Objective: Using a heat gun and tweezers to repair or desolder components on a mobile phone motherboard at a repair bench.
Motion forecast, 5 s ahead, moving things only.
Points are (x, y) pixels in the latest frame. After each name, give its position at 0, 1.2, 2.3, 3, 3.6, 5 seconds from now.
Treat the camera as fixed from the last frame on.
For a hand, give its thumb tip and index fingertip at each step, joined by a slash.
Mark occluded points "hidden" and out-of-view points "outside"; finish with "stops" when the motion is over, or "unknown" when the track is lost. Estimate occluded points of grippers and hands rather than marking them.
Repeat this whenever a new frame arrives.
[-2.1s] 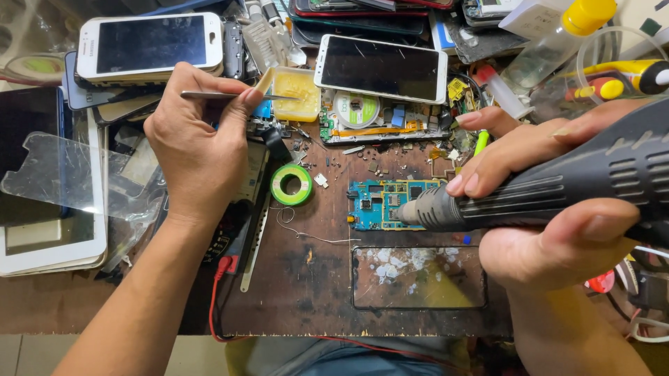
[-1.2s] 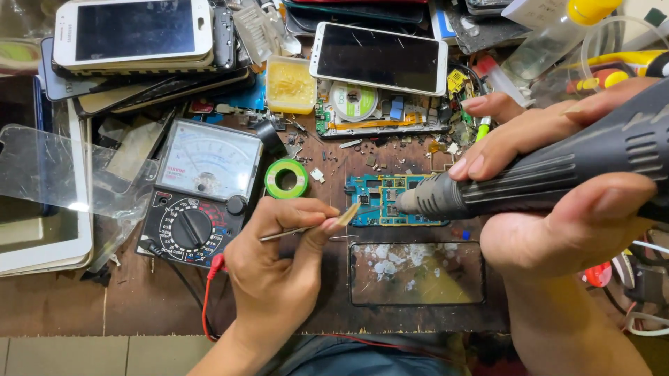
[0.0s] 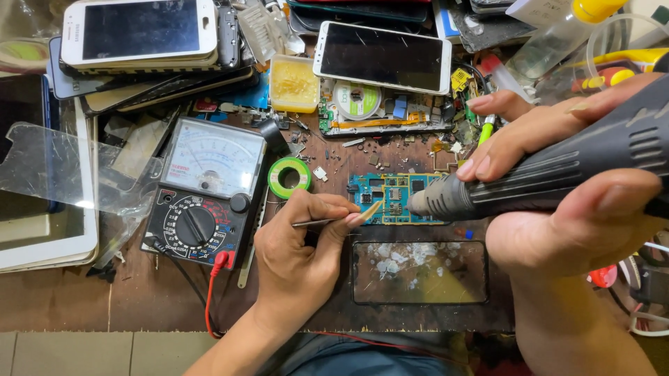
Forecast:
black heat gun: (562, 169) (549, 173) (603, 152) (598, 158) (593, 153) (557, 161)
metal tweezers: (334, 219) (301, 221) (312, 223) (310, 229) (313, 229) (325, 225)
left hand: (355, 213)/(342, 219) (325, 210)/(311, 212) (331, 214)/(317, 213) (329, 220)/(315, 217) (333, 223)/(321, 220) (348, 218)/(334, 222)
right hand: (625, 172)/(601, 71) (586, 186)/(571, 115) (590, 174)/(563, 109) (598, 169)/(568, 103) (590, 167)/(567, 112) (590, 175)/(567, 106)

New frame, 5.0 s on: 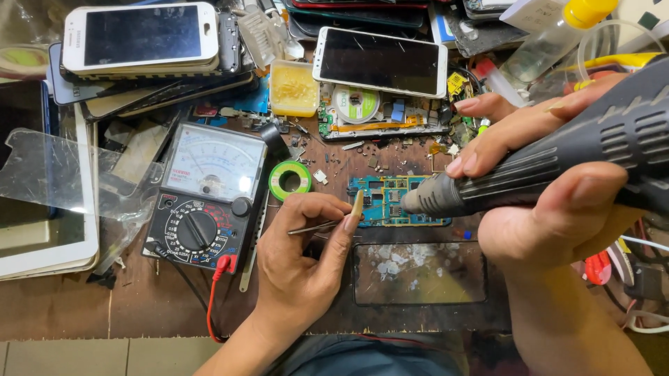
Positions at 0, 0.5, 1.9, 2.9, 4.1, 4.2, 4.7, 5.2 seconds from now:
black heat gun: (559, 157) (556, 166) (556, 170) (555, 167) (543, 167) (543, 162) (523, 174) (515, 174)
right hand: (592, 168)/(567, 104) (582, 185)/(554, 101) (580, 187)/(555, 97) (587, 181)/(562, 111) (584, 174)/(553, 110) (588, 162)/(557, 103) (590, 179)/(547, 90) (568, 170)/(536, 100)

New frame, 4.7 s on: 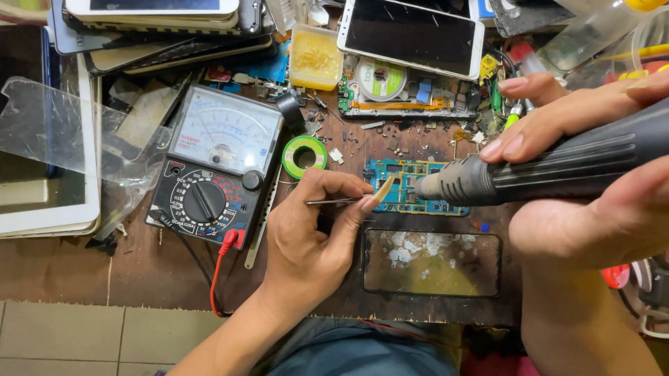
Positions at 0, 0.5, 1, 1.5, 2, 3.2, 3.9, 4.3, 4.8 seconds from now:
black heat gun: (580, 163) (570, 163) (568, 165) (563, 178) (568, 170) (567, 164) (560, 168) (557, 170) (552, 176)
metal tweezers: (350, 201) (349, 196) (349, 194) (349, 196) (350, 195) (350, 197) (334, 194) stops
left hand: (371, 197)/(359, 196) (369, 193)/(358, 191) (367, 191)/(356, 189) (364, 192)/(354, 192) (366, 192)/(353, 192) (371, 193)/(357, 193) (354, 187)/(344, 189) (348, 185)/(337, 189) (360, 185)/(343, 193)
right hand: outside/(619, 70) (650, 158)/(601, 81) (641, 176)/(538, 156) (644, 197)/(577, 96) (647, 170)/(589, 104) (638, 178)/(536, 156) (630, 178)/(533, 161) (625, 179)/(535, 157) (622, 195)/(525, 162)

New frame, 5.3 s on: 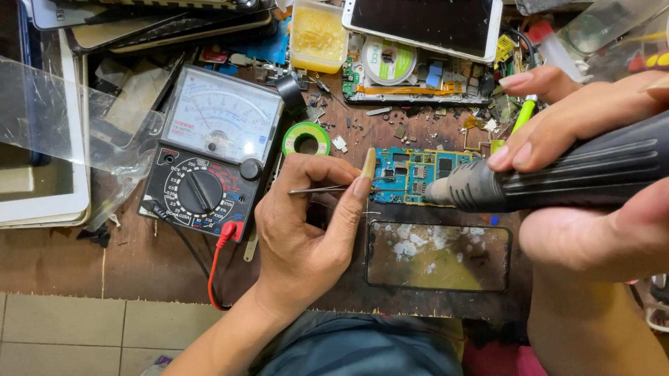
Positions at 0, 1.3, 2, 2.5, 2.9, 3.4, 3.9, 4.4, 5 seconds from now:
black heat gun: (585, 170) (611, 158) (616, 157) (619, 164) (620, 165) (632, 163) (643, 161) (665, 153) (667, 154)
metal tweezers: (339, 188) (349, 194) (352, 195) (341, 193) (336, 192) (339, 192) (338, 192) (339, 193) (350, 195)
left hand: (364, 177)/(347, 183) (371, 183)/(359, 188) (376, 184)/(361, 188) (363, 183)/(349, 182) (357, 181)/(340, 181) (357, 181)/(342, 182) (357, 181)/(343, 182) (361, 182)/(347, 183) (370, 185)/(359, 186)
right hand: outside/(555, 153) outside/(645, 51) outside outside/(663, 78) outside/(658, 86) outside outside outside outside

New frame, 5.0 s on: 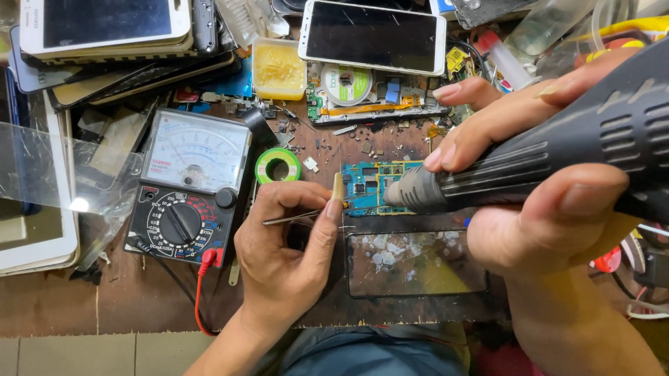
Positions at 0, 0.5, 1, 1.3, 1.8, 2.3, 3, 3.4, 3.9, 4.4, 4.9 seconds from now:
black heat gun: (549, 159) (550, 164) (555, 151) (548, 158) (535, 160) (503, 167) (507, 167) (502, 171) (508, 179) (521, 165) (513, 176)
right hand: (595, 174)/(554, 91) (596, 183)/(547, 84) (607, 157)/(581, 73) (580, 172)/(556, 72) (613, 165)/(502, 153) (562, 180)/(488, 156) (565, 181)/(494, 150) (562, 195)/(491, 158) (571, 192)/(504, 135) (583, 169)/(504, 152) (578, 186)/(497, 142)

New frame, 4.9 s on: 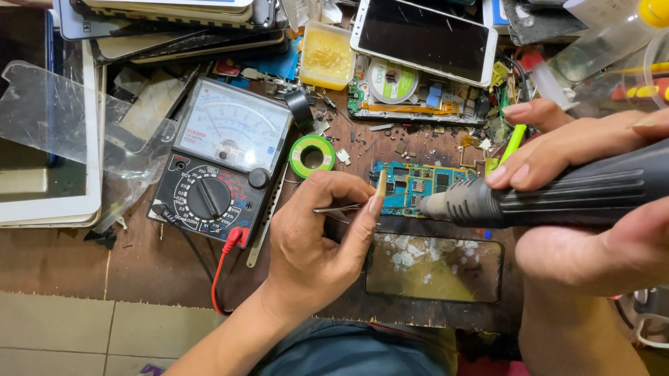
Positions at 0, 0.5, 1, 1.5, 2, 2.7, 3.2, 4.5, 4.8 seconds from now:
black heat gun: (580, 193) (588, 182) (588, 189) (606, 180) (606, 187) (630, 174) outside (630, 171) (646, 171)
metal tweezers: (355, 208) (357, 208) (356, 205) (361, 202) (361, 197) stops
right hand: (668, 210)/(557, 159) outside/(555, 167) outside/(601, 136) outside/(613, 110) outside/(649, 99) outside/(642, 87) outside/(664, 114) outside/(651, 85) outside/(662, 105)

